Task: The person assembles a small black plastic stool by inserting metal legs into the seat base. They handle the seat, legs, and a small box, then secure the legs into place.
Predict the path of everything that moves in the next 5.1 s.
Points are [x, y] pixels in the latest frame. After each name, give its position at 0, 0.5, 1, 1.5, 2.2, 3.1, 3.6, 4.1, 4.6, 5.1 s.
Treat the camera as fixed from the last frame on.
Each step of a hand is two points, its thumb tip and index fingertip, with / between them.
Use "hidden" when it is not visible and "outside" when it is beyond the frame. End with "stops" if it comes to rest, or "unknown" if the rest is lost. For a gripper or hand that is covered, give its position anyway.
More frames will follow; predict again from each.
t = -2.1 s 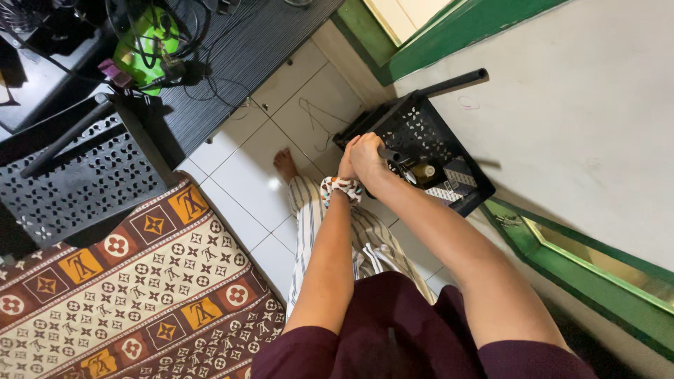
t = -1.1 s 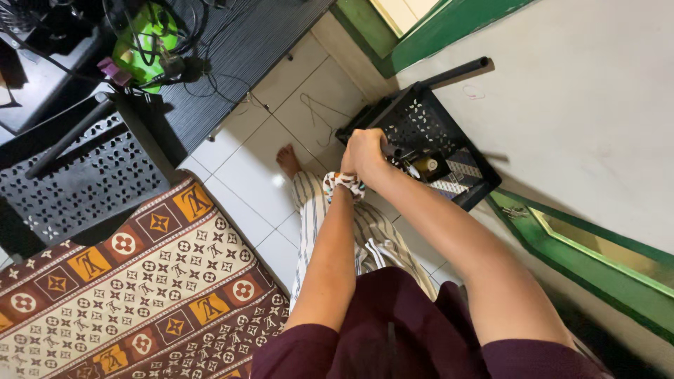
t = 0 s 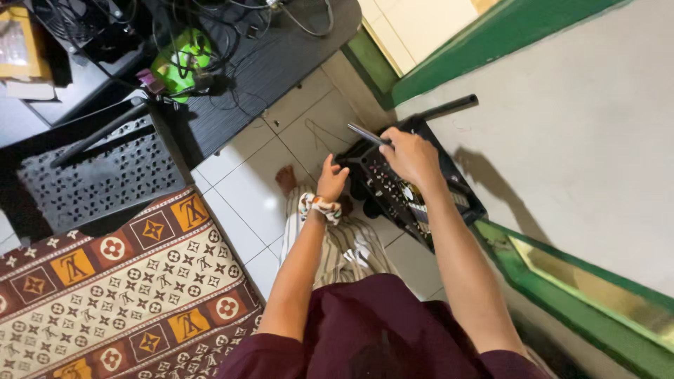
black rod leg: [379, 140] [182, 198] [104, 188] [92, 198] stops
black rod leg: hidden hidden hidden [430, 291] [466, 263] [445, 263] [443, 262] [444, 266] [473, 248] [383, 243]
black perforated plastic tray: [416, 184] [416, 184] [416, 184] [416, 184] [416, 184] [419, 179] [416, 179] [416, 178] [408, 170] [413, 212]
left hand: [347, 169]/[329, 153] [124, 243]/[113, 234] [117, 238]/[91, 227] [208, 221]/[203, 212] [407, 243]/[398, 227] [420, 226]/[417, 220] [420, 227]/[416, 222] [418, 225]/[415, 221] [406, 230]/[407, 228] [322, 247]/[325, 231]
right hand: [383, 148]/[386, 139] [170, 200]/[150, 198] [112, 196]/[101, 196] [242, 204]/[229, 199] [427, 254]/[432, 252] [418, 255]/[417, 252] [417, 250]/[416, 248] [424, 258]/[421, 253] [431, 235]/[429, 235] [336, 251]/[331, 237]

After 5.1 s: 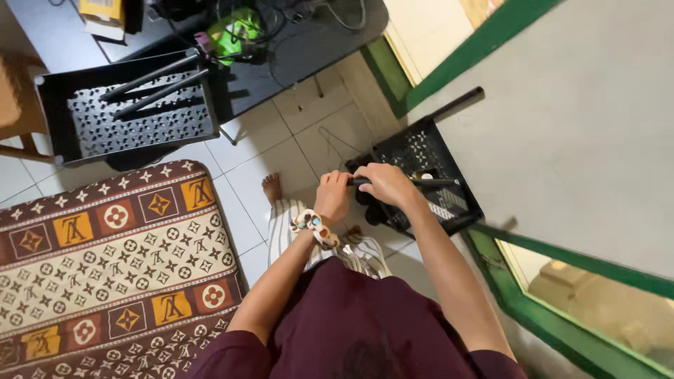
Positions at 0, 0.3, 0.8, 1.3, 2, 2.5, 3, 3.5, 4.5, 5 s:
black rod leg: [402, 182] [208, 157] [153, 129] [141, 135] stops
black rod leg: [454, 106] [454, 106] [454, 106] [454, 106] [454, 106] [454, 106] [454, 106] [454, 106] [454, 106] [408, 128]
black perforated plastic tray: [425, 174] [425, 174] [425, 174] [425, 174] [425, 174] [425, 174] [425, 174] [425, 174] [425, 174] [392, 198]
blue and white striped box: [447, 203] [447, 203] [447, 203] [447, 203] [448, 217] [446, 223] [436, 217] [307, 131] [257, 81] [257, 81]
small black and gold box with bottle: [425, 177] [425, 177] [425, 177] [425, 177] [428, 197] [424, 201] [415, 185] [237, 132] [206, 105] [191, 92]
left hand: [346, 192]/[352, 178] [186, 172]/[190, 160] [166, 155]/[134, 130] [236, 132]/[233, 110] [422, 223]/[421, 182] [427, 219]/[427, 191] [420, 200]/[415, 171] [243, 141]/[209, 119] [236, 106]/[205, 50] [352, 169]/[355, 144]
right hand: [360, 188]/[358, 177] [249, 163]/[237, 145] [175, 131]/[163, 121] [275, 119]/[269, 101] [431, 238]/[443, 231] [440, 230]/[451, 237] [440, 229]/[440, 231] [317, 143]/[322, 141] [291, 125]/[302, 106] [384, 129]/[391, 124]

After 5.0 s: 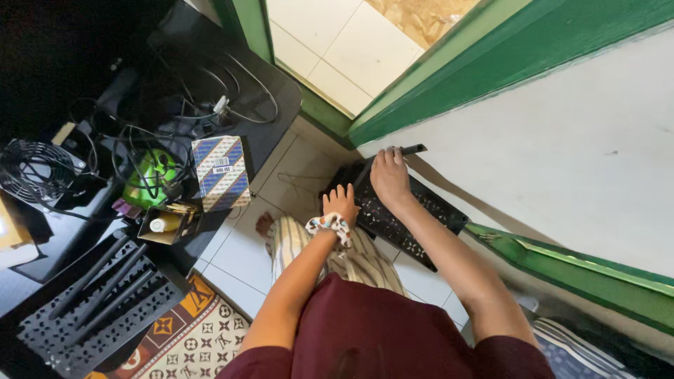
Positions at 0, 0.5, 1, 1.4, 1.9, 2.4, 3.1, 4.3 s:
black rod leg: [398, 153] [404, 163] [403, 163] [399, 167] [394, 168] [391, 158] [170, 258] [123, 251]
black perforated plastic tray: [405, 216] [408, 221] [405, 218] [406, 218] [407, 220] [408, 216] [372, 240] [372, 240]
left hand: [357, 207]/[349, 182] [355, 199]/[354, 184] [355, 200]/[350, 189] [355, 199]/[351, 191] [354, 198]/[351, 195] [353, 194]/[351, 191] [152, 323]/[139, 320] [294, 270]/[293, 267]
right hand: [376, 166]/[380, 157] [381, 162]/[387, 158] [380, 164]/[381, 167] [383, 166]/[384, 168] [381, 167]/[382, 168] [384, 167]/[392, 163] [167, 298]/[141, 298] [288, 237]/[277, 233]

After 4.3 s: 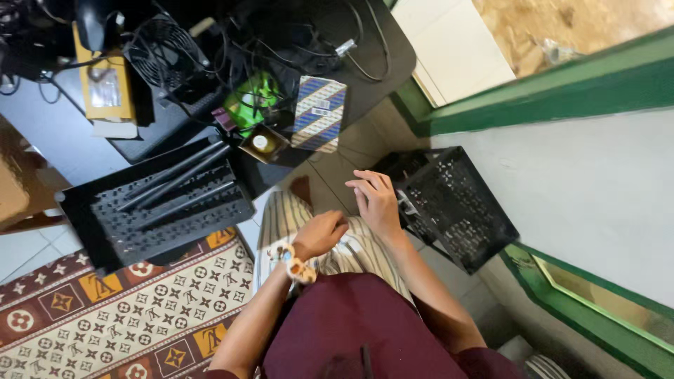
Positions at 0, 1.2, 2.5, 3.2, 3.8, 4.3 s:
black perforated plastic tray: [459, 208] [468, 201] [442, 219] [440, 216] [439, 220] [465, 208]
left hand: [345, 227]/[341, 225] [395, 182]/[398, 188] [402, 182]/[398, 188] [399, 181]/[396, 186] [395, 176]/[389, 183] [410, 205]/[399, 190]
right hand: [359, 191]/[352, 184] [418, 198]/[424, 197] [424, 189]/[414, 181] [403, 184]/[409, 183] [408, 183]/[410, 177] [422, 171]/[427, 169]

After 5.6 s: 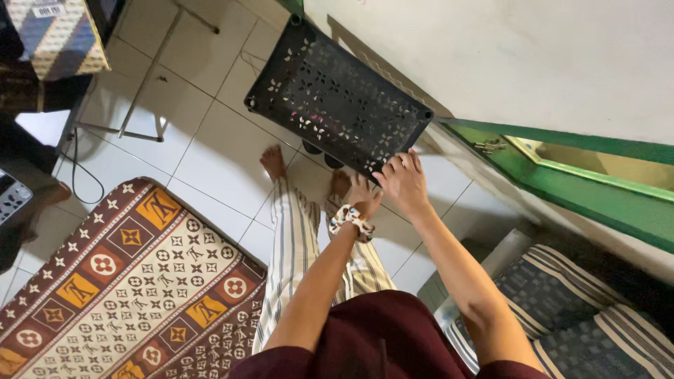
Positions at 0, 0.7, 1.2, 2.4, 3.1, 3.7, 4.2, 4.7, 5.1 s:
black perforated plastic tray: [338, 100] [335, 97] [334, 102] [311, 139] [308, 142] [308, 149] [314, 141] [317, 140] [317, 133]
left hand: [379, 187]/[370, 169] [370, 188]/[367, 180] [337, 183]/[321, 166] [419, 156]/[408, 156] [416, 156]/[407, 155] [431, 161]/[421, 160] [424, 157]/[417, 155] [391, 203]/[384, 184] [383, 199]/[390, 186]
right hand: [376, 176]/[384, 169] [374, 190]/[381, 187] [368, 196]/[373, 188] [398, 161]/[398, 158] [389, 169]/[391, 164] [388, 156]/[387, 155] [413, 147]/[400, 145] [392, 166]/[400, 154] [416, 148]/[399, 153]

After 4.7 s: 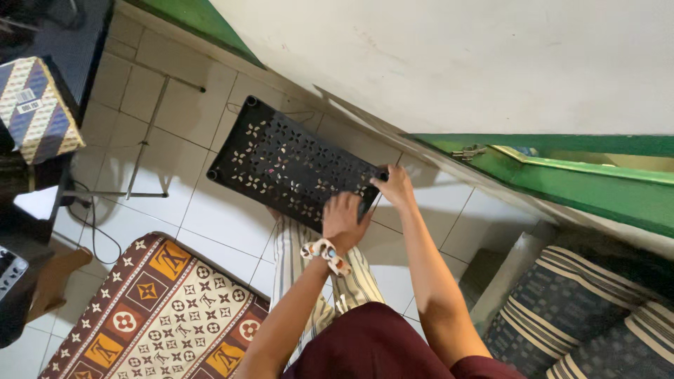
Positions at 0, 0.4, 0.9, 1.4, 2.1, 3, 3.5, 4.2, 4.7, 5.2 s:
black perforated plastic tray: [295, 168] [298, 163] [293, 179] [290, 183] [291, 183] [228, 213] [215, 242] [98, 301] outside outside
left hand: [368, 216]/[359, 199] [365, 213]/[369, 201] [386, 187]/[386, 176] [385, 190]/[382, 183] [391, 178]/[385, 176] [336, 172]/[330, 178] [308, 200]/[306, 204] [115, 212]/[127, 211] outside outside
right hand: [373, 181]/[380, 170] [397, 162]/[383, 169] [378, 172]/[372, 175] [371, 167]/[368, 170] [371, 164]/[370, 167] [393, 147]/[388, 152] [410, 145]/[394, 147] [202, 268]/[203, 242] [22, 303]/[24, 283] [22, 274]/[25, 255]

